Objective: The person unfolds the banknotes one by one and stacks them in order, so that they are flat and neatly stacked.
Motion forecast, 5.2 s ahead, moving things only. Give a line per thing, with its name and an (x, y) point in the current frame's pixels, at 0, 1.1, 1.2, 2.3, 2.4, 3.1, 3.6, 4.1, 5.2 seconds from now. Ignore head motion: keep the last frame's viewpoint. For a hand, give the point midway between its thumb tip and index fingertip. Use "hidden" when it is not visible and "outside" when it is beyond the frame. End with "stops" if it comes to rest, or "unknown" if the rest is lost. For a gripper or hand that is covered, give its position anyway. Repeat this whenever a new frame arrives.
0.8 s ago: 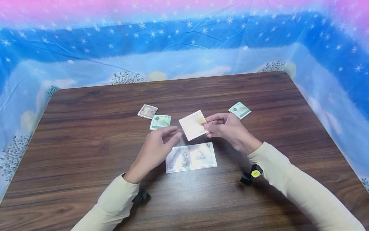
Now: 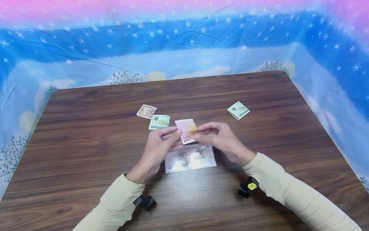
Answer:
pink 20 banknote: (187, 131) (190, 135) (190, 135) (190, 138) (190, 140) (189, 156) stops
green banknote: (160, 123) (160, 123) (160, 123) (160, 123) (160, 123) (160, 123) (160, 123) (160, 123) (178, 125)
left hand: (177, 130) (177, 131) (177, 132) (169, 139) (169, 142) (170, 151) (170, 150) (160, 133) (177, 140)
right hand: (193, 133) (195, 136) (196, 136) (203, 134) (204, 135) (202, 148) (201, 146) (196, 133) (187, 124)

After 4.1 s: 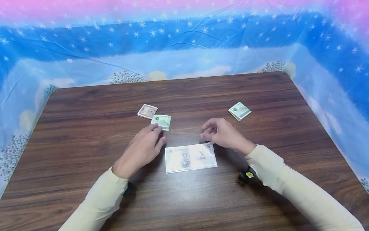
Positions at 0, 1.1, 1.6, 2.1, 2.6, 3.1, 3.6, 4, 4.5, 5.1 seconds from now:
green banknote: (161, 123) (179, 125) (184, 127) (185, 128) (185, 130) (186, 130) (187, 129) (189, 127) (189, 127) (192, 128)
left hand: (161, 133) (178, 140) (184, 138) (173, 125) (174, 129) (175, 130) (179, 127) (183, 127) (183, 127) (176, 127)
right hand: (197, 133) (188, 124) (188, 124) (190, 123) (191, 128) (192, 129) (189, 128) (185, 131) (185, 131) (194, 127)

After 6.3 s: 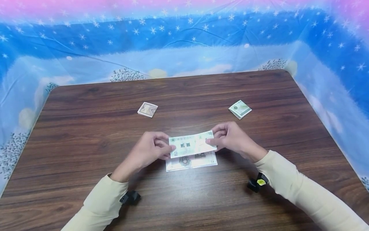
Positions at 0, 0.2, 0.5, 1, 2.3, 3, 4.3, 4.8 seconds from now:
green banknote: (193, 144) (192, 150) (191, 155) stops
green banknote: (240, 109) (240, 109) (240, 109) (240, 109) (239, 110) (233, 112) (188, 131) (187, 131)
left hand: (171, 144) (171, 148) (169, 151) (170, 151) (162, 141) (164, 138) (176, 131) (176, 131)
right hand: (204, 138) (202, 143) (201, 147) (201, 146) (237, 111) (235, 110) (194, 130) (194, 130)

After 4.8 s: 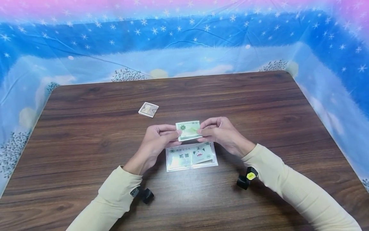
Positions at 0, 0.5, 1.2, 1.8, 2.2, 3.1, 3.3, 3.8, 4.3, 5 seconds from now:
green banknote: (189, 131) (187, 131) (188, 129) (186, 131) (190, 130) (192, 144) (192, 150) (191, 155) stops
left hand: (177, 131) (176, 131) (183, 129) (180, 129) (174, 131) (172, 143) (173, 147) (173, 150) (166, 136) (153, 118)
right hand: (195, 131) (192, 131) (184, 134) (187, 133) (196, 128) (203, 137) (202, 142) (203, 146) (203, 139) (199, 118)

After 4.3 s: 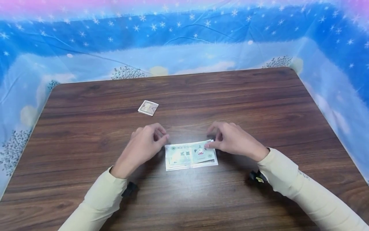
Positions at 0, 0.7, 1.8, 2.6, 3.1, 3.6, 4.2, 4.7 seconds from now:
small brown banknote: (148, 108) (153, 110) (186, 112) (191, 115) (189, 116) (188, 113) (189, 118) (189, 127)
left hand: (166, 135) (153, 117) (185, 123) (176, 113) (179, 114) (183, 112) (178, 115) (172, 125)
right hand: (203, 139) (199, 117) (192, 110) (193, 114) (191, 115) (186, 117) (191, 117) (198, 126)

